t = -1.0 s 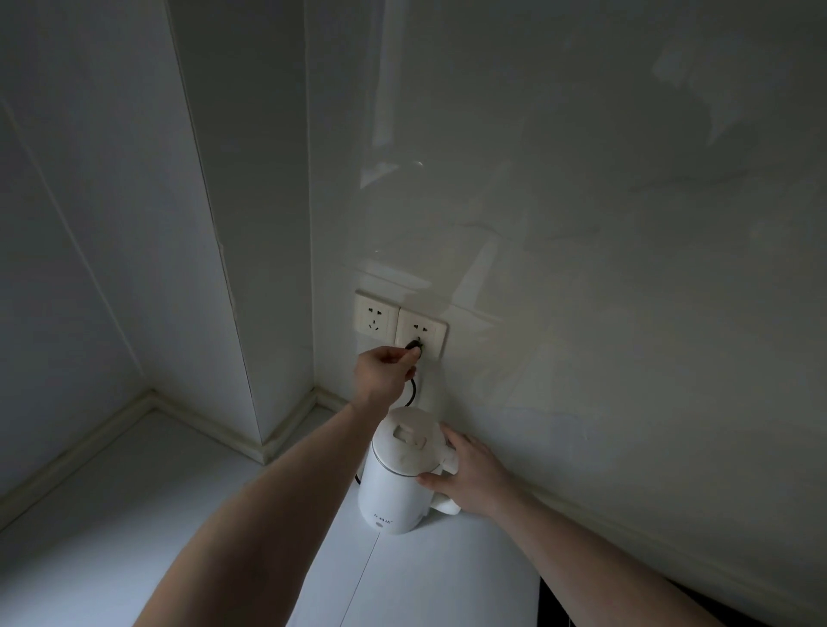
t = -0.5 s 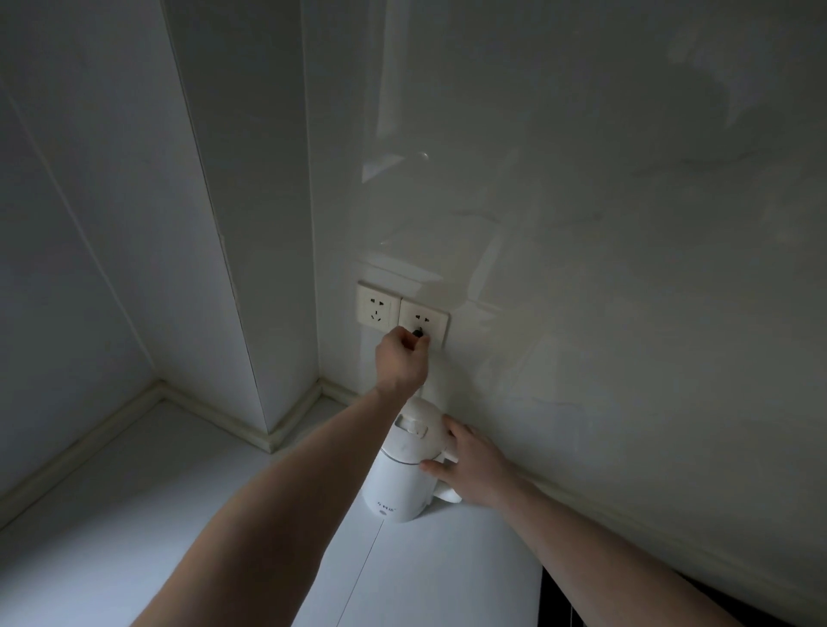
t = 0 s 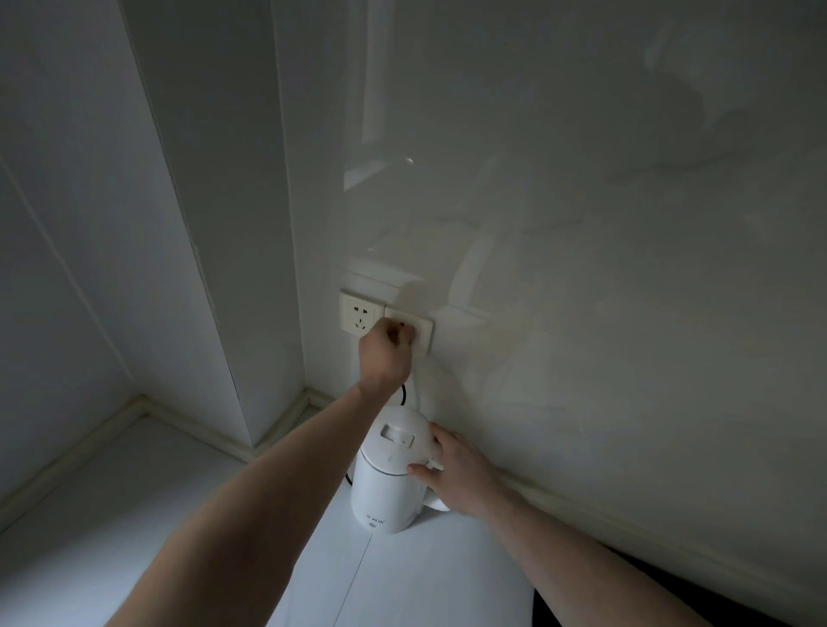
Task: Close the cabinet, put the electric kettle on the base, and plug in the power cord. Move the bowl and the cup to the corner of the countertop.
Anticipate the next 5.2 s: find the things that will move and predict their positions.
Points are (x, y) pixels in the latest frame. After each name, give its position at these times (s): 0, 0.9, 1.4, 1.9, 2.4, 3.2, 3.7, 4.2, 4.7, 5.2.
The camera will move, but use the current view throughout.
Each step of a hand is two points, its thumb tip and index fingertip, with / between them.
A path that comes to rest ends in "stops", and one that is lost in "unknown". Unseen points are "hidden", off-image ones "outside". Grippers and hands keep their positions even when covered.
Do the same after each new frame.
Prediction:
white electric kettle: (392, 473) (379, 468) (367, 456) (371, 448) stops
left hand: (406, 329)/(407, 337) (355, 444)/(345, 432) (342, 455)/(342, 434) (346, 521)/(348, 468) (364, 528)/(380, 450) outside outside outside outside outside
right hand: (411, 462)/(426, 422) (392, 464)/(405, 451) (416, 455)/(419, 427) (445, 513)/(448, 475) (478, 583)/(489, 527) outside unknown

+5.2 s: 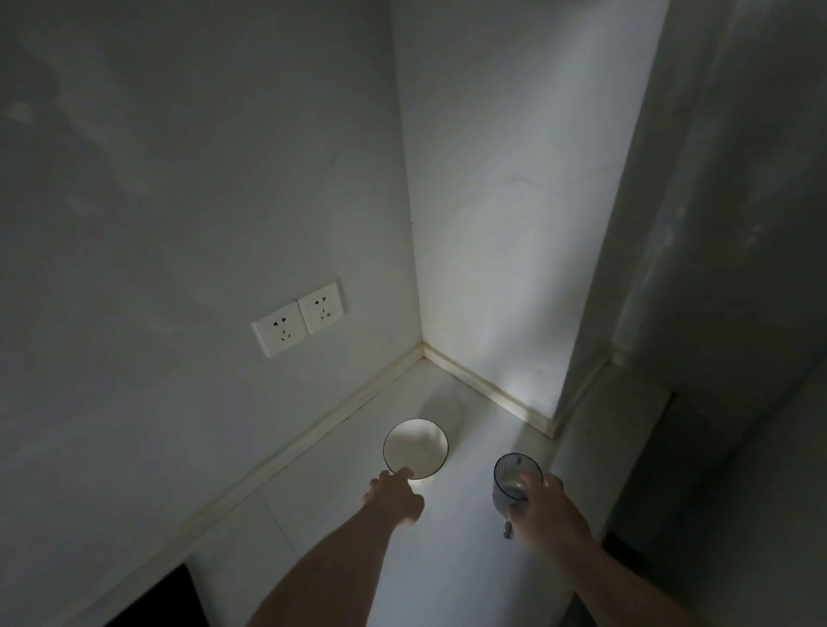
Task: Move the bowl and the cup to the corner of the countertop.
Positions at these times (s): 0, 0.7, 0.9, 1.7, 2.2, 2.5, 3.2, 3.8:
white bowl with dark rim: (416, 450) (410, 458) (401, 463) outside hidden hidden hidden hidden
gray glass cup: (516, 483) (514, 484) (516, 484) (383, 601) outside hidden hidden hidden
left hand: (414, 496)/(410, 470) (415, 484)/(399, 483) (405, 491)/(389, 491) outside unknown
right hand: (513, 502)/(519, 475) (517, 503)/(518, 482) (507, 516)/(511, 498) outside outside unknown

